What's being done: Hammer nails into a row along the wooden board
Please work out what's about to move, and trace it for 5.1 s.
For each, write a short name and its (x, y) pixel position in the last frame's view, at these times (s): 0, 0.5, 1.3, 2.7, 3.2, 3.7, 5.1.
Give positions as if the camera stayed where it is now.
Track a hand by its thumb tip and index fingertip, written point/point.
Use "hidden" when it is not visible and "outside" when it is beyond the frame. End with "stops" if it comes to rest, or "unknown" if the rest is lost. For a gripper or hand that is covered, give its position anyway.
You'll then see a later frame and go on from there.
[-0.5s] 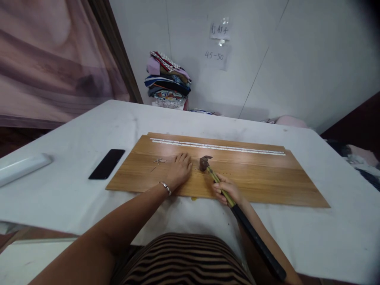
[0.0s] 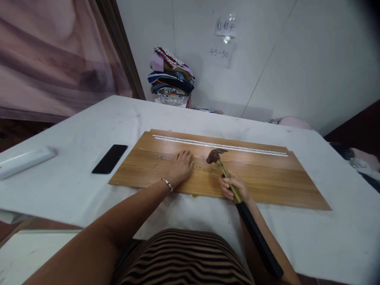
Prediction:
right hand: (223, 179)/(219, 171) (216, 184)/(209, 171) stops

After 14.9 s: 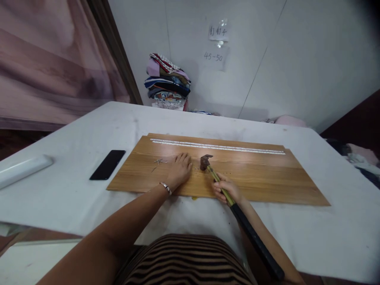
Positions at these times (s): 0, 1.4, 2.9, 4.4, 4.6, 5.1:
claw hammer with yellow and black handle: (233, 205) (171, 177) (165, 193) (166, 195) stops
left hand: (190, 163)/(191, 159) (186, 132)/(187, 146) (197, 166)/(189, 181) (200, 165)/(196, 177) stops
right hand: (213, 185)/(207, 173) (170, 169)/(174, 150) (252, 160)/(255, 159) stops

